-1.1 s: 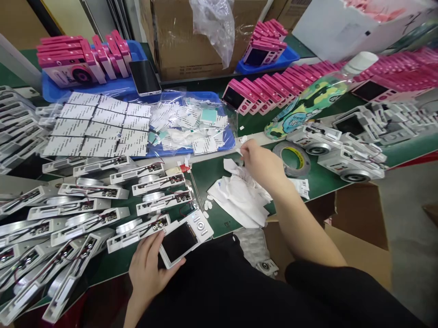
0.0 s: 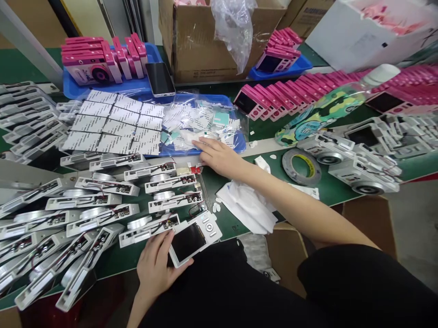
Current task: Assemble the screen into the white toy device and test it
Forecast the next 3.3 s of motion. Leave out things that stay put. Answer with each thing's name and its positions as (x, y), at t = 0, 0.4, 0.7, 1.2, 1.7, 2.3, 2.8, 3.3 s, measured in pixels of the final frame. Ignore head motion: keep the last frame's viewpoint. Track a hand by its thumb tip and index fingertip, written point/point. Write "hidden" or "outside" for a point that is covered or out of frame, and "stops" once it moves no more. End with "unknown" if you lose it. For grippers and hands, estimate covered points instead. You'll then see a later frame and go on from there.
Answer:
right hand: (202, 159)/(201, 163) (223, 120)/(218, 113) (207, 149)/(204, 144) (209, 166)/(213, 164) (197, 180)/(199, 170) (216, 169)/(215, 166) (197, 178)/(197, 170) (187, 174)/(189, 165)

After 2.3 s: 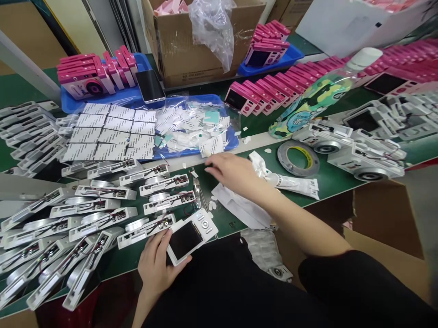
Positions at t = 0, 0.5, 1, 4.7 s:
plastic sheet of paper-backed screen covers: (112, 133) (112, 133) (112, 133) (94, 132)
left hand: (186, 248)/(171, 228) (186, 250)/(170, 228) (185, 249)/(170, 228) (147, 181)/(148, 167)
right hand: (209, 167)/(208, 165) (192, 178)/(192, 170) (182, 175)/(183, 166) (127, 122)/(110, 95)

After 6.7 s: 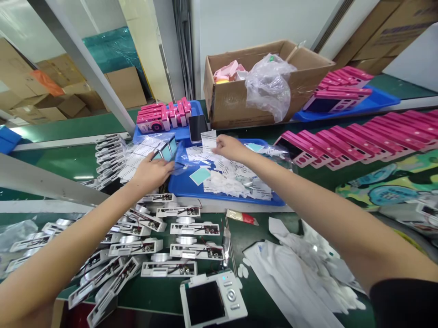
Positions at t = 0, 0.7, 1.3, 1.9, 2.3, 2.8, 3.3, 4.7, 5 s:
clear plastic bag with paper scraps: (250, 162) (250, 162) (240, 165) (243, 168) (247, 166) (254, 153) (263, 136) (228, 163) (229, 153)
left hand: (174, 174)/(172, 165) (165, 174)/(165, 162) (174, 176)/(174, 167) (170, 196)/(178, 187) (145, 279)/(177, 267) (145, 316)/(153, 304) (162, 284)/(170, 283) (168, 278)/(172, 280) (167, 278)/(172, 278)
right hand: (208, 154)/(211, 149) (181, 166)/(180, 157) (207, 151)/(207, 143) (235, 179)/(222, 154) (265, 184)/(248, 162) unknown

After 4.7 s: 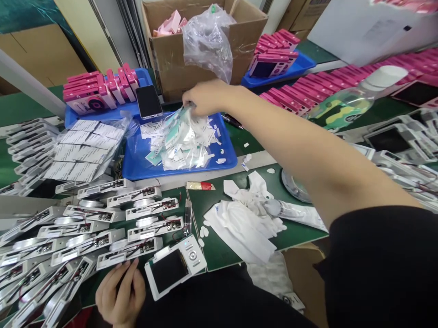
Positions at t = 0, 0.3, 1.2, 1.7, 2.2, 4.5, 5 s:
clear plastic bag with paper scraps: (181, 137) (178, 124) (179, 142) (176, 138) (174, 143) (181, 139) (181, 139)
plastic sheet of paper-backed screen covers: (88, 149) (88, 149) (88, 149) (88, 149) (88, 149) (95, 158) (96, 158)
black-framed screen cover with teal film: hidden hidden hidden hidden hidden (16, 163) outside
left hand: (133, 264)/(137, 263) (133, 263)/(137, 262) (133, 264)/(138, 262) (133, 266)/(137, 263) (129, 273)/(136, 267) outside outside
right hand: (194, 116)/(187, 109) (187, 106)/(185, 101) (201, 112)/(196, 100) (190, 152)/(180, 141) (169, 142)/(164, 139) (128, 189)/(126, 177) (138, 173)/(132, 162)

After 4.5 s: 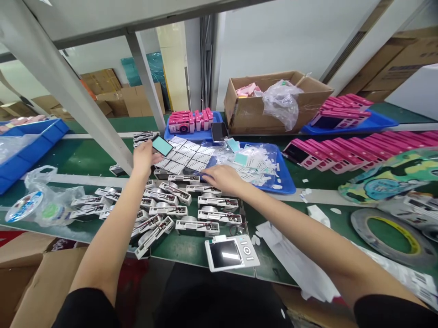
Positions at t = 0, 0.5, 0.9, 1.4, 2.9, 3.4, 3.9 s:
black-framed screen cover with teal film: (162, 146) (141, 218) (135, 261) (145, 268) hidden hidden (230, 327)
left hand: (157, 136)/(156, 137) (119, 204)/(121, 207) (117, 251)/(123, 246) (131, 255)/(135, 252) unknown
right hand: (203, 181)/(202, 173) (211, 173)/(209, 164) (202, 132)/(202, 133) (194, 111)/(189, 113) unknown

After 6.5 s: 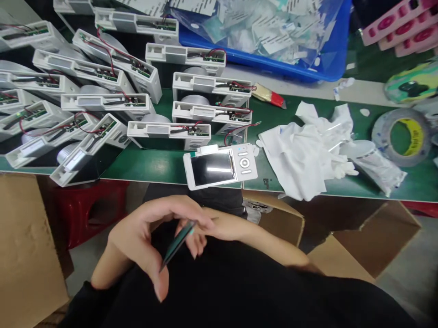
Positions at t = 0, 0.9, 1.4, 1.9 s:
black-framed screen cover with teal film: (178, 244) (192, 223) (158, 218) (150, 225)
white and teal backing paper: hidden (199, 222) (188, 231) outside
left hand: outside/(201, 222) (199, 259)/(200, 198) (180, 237)/(154, 186) (166, 246)/(144, 191)

